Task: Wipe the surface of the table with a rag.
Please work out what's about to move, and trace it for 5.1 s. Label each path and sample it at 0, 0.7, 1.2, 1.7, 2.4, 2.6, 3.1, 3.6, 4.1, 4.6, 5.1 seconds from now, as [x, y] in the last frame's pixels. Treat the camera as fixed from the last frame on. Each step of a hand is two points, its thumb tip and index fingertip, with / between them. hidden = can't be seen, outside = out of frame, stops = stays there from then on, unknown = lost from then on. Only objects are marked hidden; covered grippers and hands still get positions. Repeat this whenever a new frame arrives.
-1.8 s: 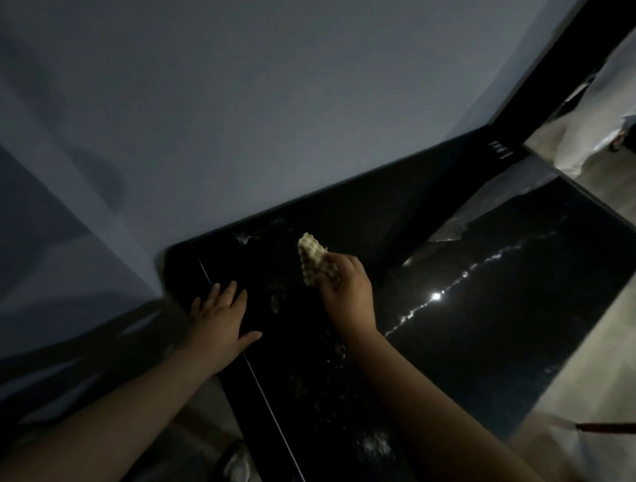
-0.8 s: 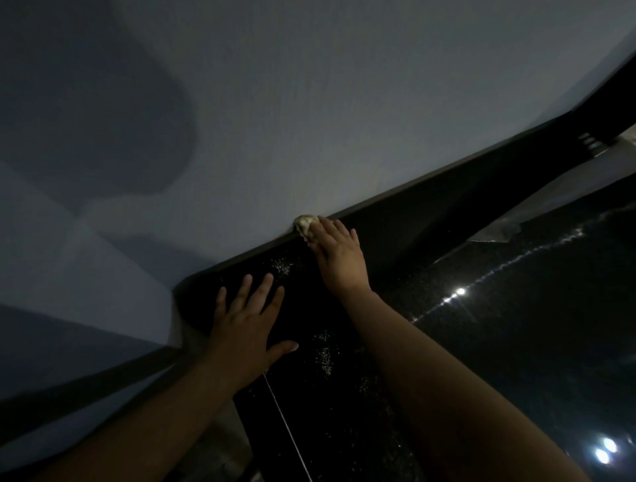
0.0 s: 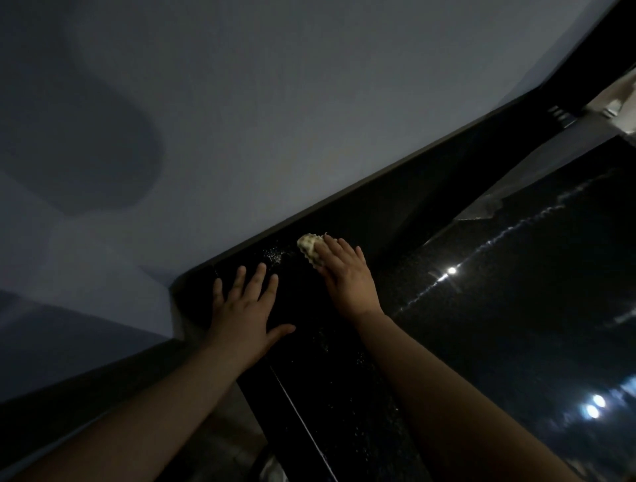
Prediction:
yellow checkered rag: [312, 249] [344, 288] [373, 323] [406, 361] [466, 433] [484, 456] outside outside outside outside [464, 436]
left hand: [295, 319]/[275, 268] [321, 362]/[298, 302] [344, 416]/[322, 338] [346, 423]/[322, 341] outside/[397, 423] outside/[412, 441] outside/[417, 455] outside/[416, 456] outside/[424, 474] outside/[429, 460] [328, 454]/[303, 375]
right hand: [320, 265]/[317, 239] [350, 308]/[350, 278] [380, 347]/[380, 312] [411, 389]/[413, 351] [470, 465]/[475, 422] outside/[494, 446] outside outside outside outside [476, 453]/[480, 421]

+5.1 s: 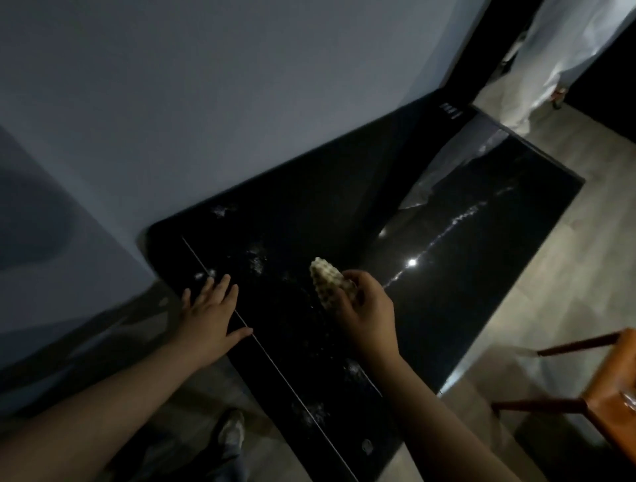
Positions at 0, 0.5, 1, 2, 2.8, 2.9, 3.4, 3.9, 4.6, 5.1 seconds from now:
yellow checkered rag: [330, 282] [231, 201] [211, 192] [239, 219] [262, 248] [266, 253] [286, 277] [305, 298] [325, 320] [338, 338]
left hand: [254, 322]/[237, 278] [220, 285]/[190, 234] [219, 288]/[184, 235] [218, 287]/[185, 233] [228, 292]/[201, 245] [235, 305]/[209, 256] [251, 328]/[210, 273] [251, 329]/[210, 273] [295, 389]/[256, 321] [294, 395]/[257, 325]
right hand: [335, 289]/[340, 274] [244, 204]/[240, 192] [225, 201]/[220, 187] [235, 234]/[229, 220] [257, 264]/[253, 250] [260, 269]/[256, 254] [280, 294]/[275, 277] [300, 317]/[294, 300] [319, 343]/[313, 320] [331, 361]/[324, 340]

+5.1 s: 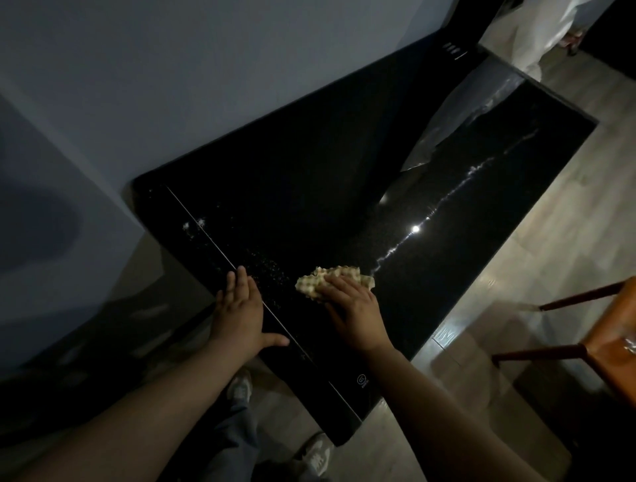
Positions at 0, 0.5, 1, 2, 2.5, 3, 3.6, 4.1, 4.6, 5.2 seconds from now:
yellow checkered rag: [332, 281] [351, 305] [371, 330] [402, 383] [425, 373] [326, 277] [213, 184] [169, 154] [170, 164] [184, 176]
left hand: [289, 337]/[249, 272] [299, 346]/[256, 281] [328, 381]/[275, 310] [327, 386]/[276, 313] [328, 382]/[275, 311] [257, 320]/[216, 272] [215, 258]/[170, 215] [205, 252]/[158, 199] stops
right hand: [325, 303]/[318, 284] [347, 328]/[338, 307] [368, 353]/[356, 329] [410, 401]/[401, 384] [436, 391]/[427, 390] [341, 291]/[335, 276] [230, 191]/[224, 179] [185, 153]/[178, 146] [170, 174]/[166, 168] [183, 182]/[178, 181]

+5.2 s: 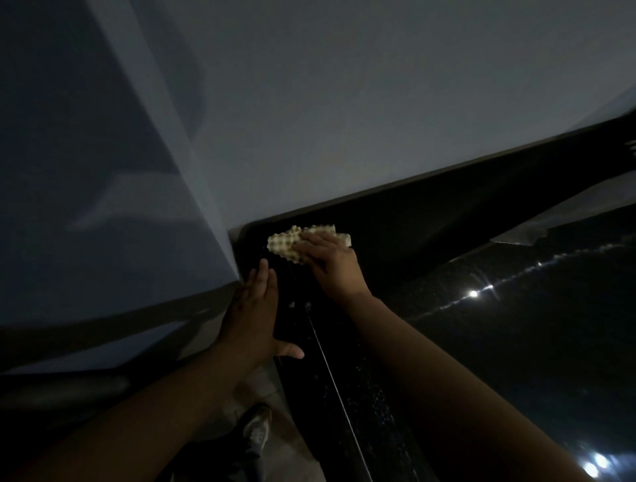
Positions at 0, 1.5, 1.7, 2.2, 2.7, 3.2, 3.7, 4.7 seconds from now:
yellow checkered rag: [305, 242] [338, 308] [341, 314] [356, 356] [371, 390] [388, 421] [406, 466] outside
left hand: [308, 350]/[272, 262] [308, 354]/[275, 266] [317, 384]/[288, 288] [333, 418]/[293, 319] [328, 421]/[295, 321] outside/[322, 370] outside/[326, 383] outside/[362, 449]
right hand: [304, 253]/[295, 243] [336, 324]/[326, 306] [337, 334]/[328, 314] [354, 377]/[343, 353] [368, 415]/[358, 390] [383, 447]/[374, 419] outside/[394, 455] outside

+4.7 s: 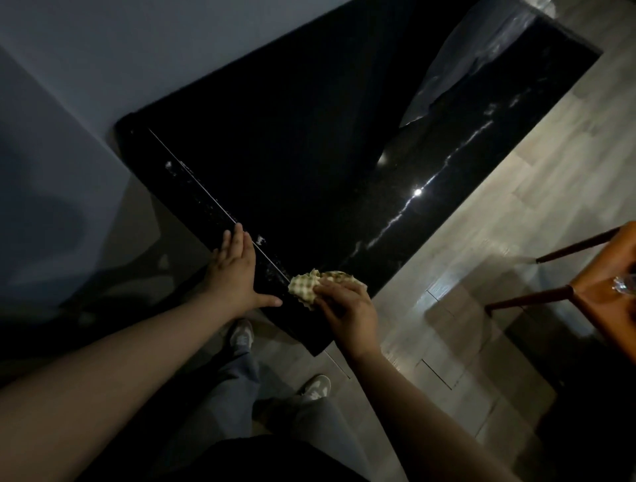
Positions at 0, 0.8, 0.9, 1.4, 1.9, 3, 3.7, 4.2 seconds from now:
yellow checkered rag: [322, 286] [351, 273] [332, 255] [195, 136] [136, 100] [164, 160] [205, 203] [233, 235]
left hand: [282, 302]/[244, 229] [280, 301]/[234, 234] [268, 290]/[220, 228] [187, 217]/[141, 174] [175, 184]/[136, 151] [148, 211]/[131, 193] [167, 239]/[148, 209] [187, 256]/[168, 221]
right hand: [320, 301]/[317, 287] [362, 287]/[357, 273] [345, 268]/[340, 254] [203, 144]/[201, 134] [141, 99]/[145, 96] [169, 159]/[170, 154] [211, 202]/[211, 198] [241, 235]/[240, 229]

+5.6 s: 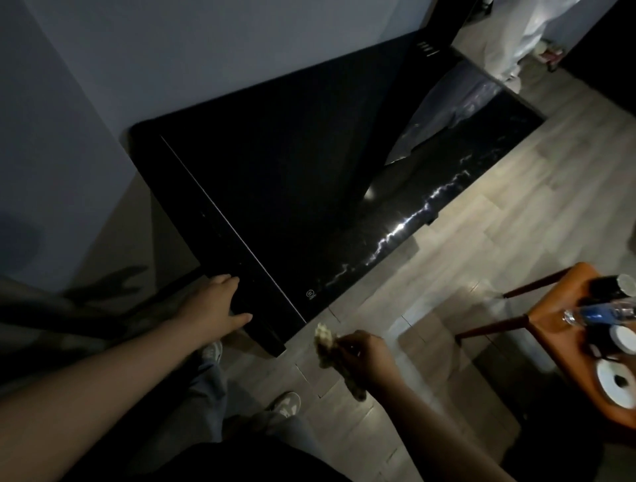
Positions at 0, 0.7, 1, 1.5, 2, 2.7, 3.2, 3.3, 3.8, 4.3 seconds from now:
yellow checkered rag: [329, 350] [316, 260] [254, 206] [175, 160] [133, 114] [146, 127] [149, 135] [151, 137] [162, 159] [186, 192]
left hand: [253, 312]/[237, 272] [244, 268]/[228, 230] [194, 232]/[176, 201] [143, 209]/[124, 185] [133, 195]/[111, 180] [127, 202]/[107, 183] [124, 203]/[102, 185] [124, 201]/[102, 183] [127, 204]/[108, 192] [145, 233]/[121, 218]
right hand: [338, 344]/[331, 342] [331, 260]/[325, 251] [267, 206]/[261, 197] [190, 159]/[185, 150] [146, 116]/[151, 113] [142, 141]/[144, 138] [147, 149]/[144, 143] [149, 152]/[145, 146] [163, 173]/[158, 166] [188, 206]/[182, 197]

